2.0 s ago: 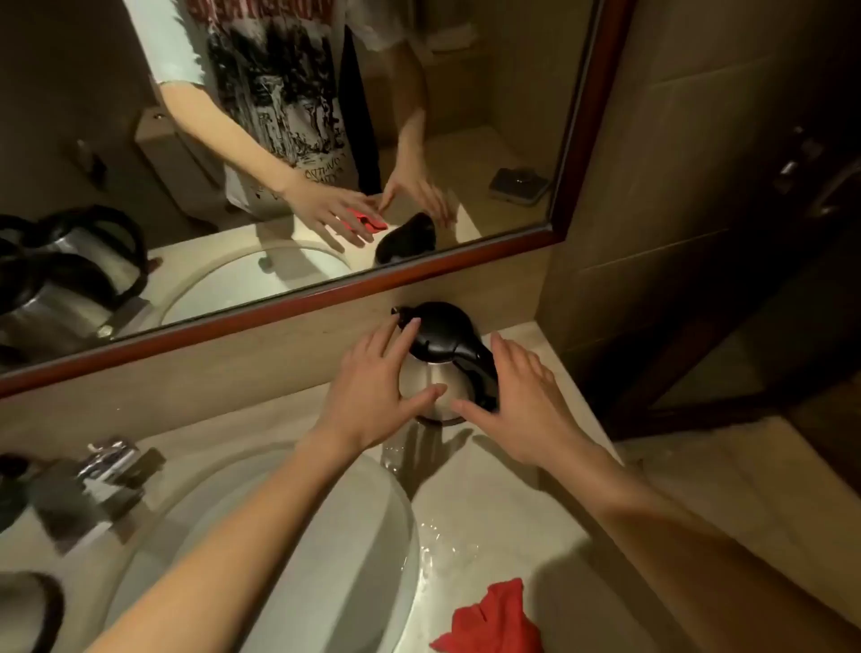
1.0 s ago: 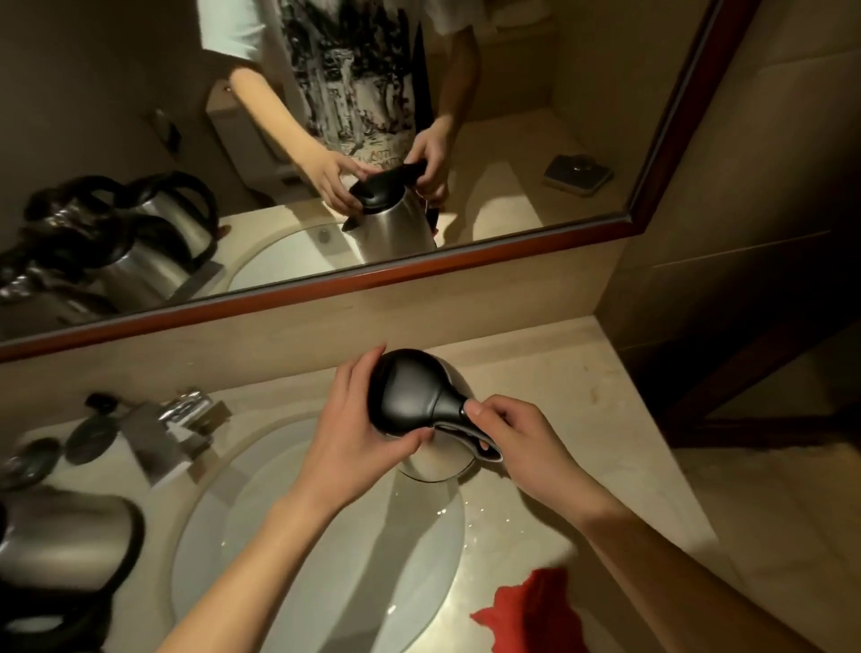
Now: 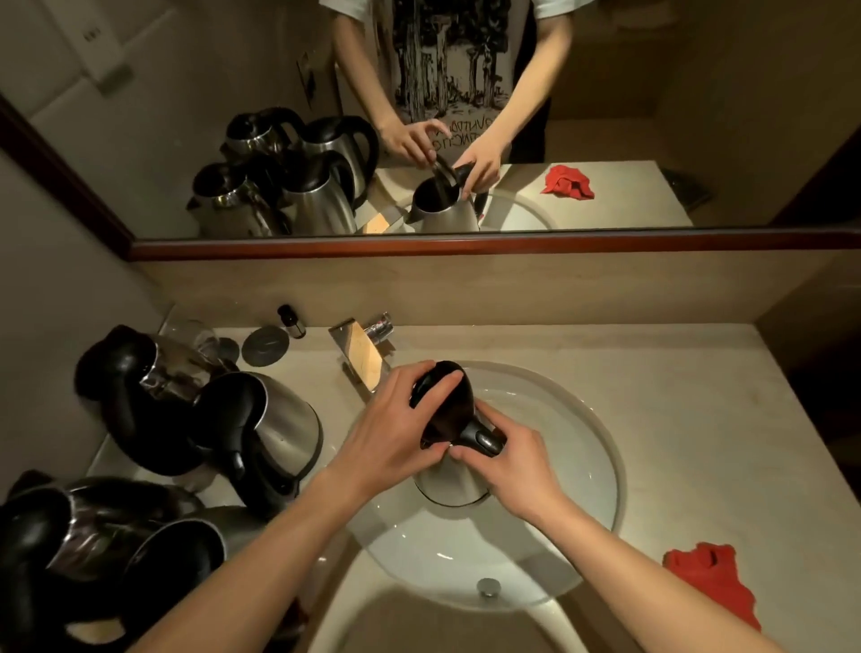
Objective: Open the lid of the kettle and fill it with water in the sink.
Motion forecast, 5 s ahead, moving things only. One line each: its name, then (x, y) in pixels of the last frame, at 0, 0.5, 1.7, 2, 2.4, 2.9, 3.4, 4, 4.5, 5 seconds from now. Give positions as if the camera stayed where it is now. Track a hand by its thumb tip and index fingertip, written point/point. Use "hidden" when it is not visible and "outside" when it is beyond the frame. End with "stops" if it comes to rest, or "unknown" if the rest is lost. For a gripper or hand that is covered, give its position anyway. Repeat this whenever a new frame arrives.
steel kettle with black lid and handle: (452, 442) (422, 433) (407, 430) stops
chrome faucet lever: (379, 327) (381, 328) (396, 327) stops
left hand: (445, 439)/(453, 367) (392, 323)/(379, 302) (407, 317)/(400, 318) (412, 314)/(401, 315) (411, 311)/(400, 314) (411, 311)/(393, 323) (402, 310)/(388, 299) (388, 339)/(378, 343) stops
right hand: (452, 452)/(457, 394) (428, 442)/(443, 398) (426, 437)/(434, 400) (427, 434)/(437, 397) stops

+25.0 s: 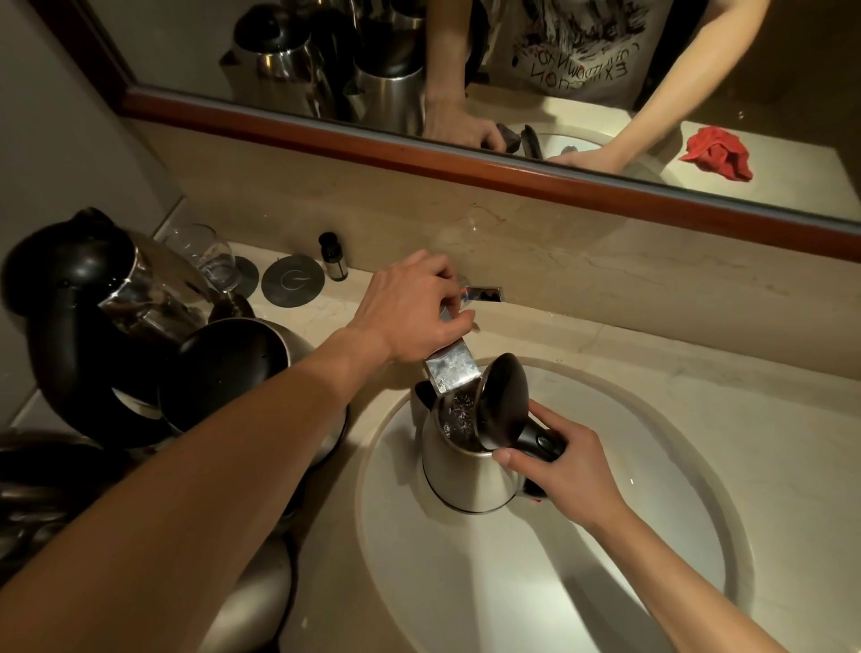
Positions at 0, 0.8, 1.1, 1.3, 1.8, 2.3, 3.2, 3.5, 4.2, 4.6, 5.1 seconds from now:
left hand: (474, 308)/(453, 313) (472, 306)/(451, 314) (472, 307)/(450, 313) (472, 307)/(451, 313) (472, 307)/(451, 314) (472, 307)/(452, 314) (473, 307)/(452, 313) (472, 307)/(450, 313) (472, 307)/(451, 315) (471, 307)/(452, 314) (472, 307)/(472, 264)

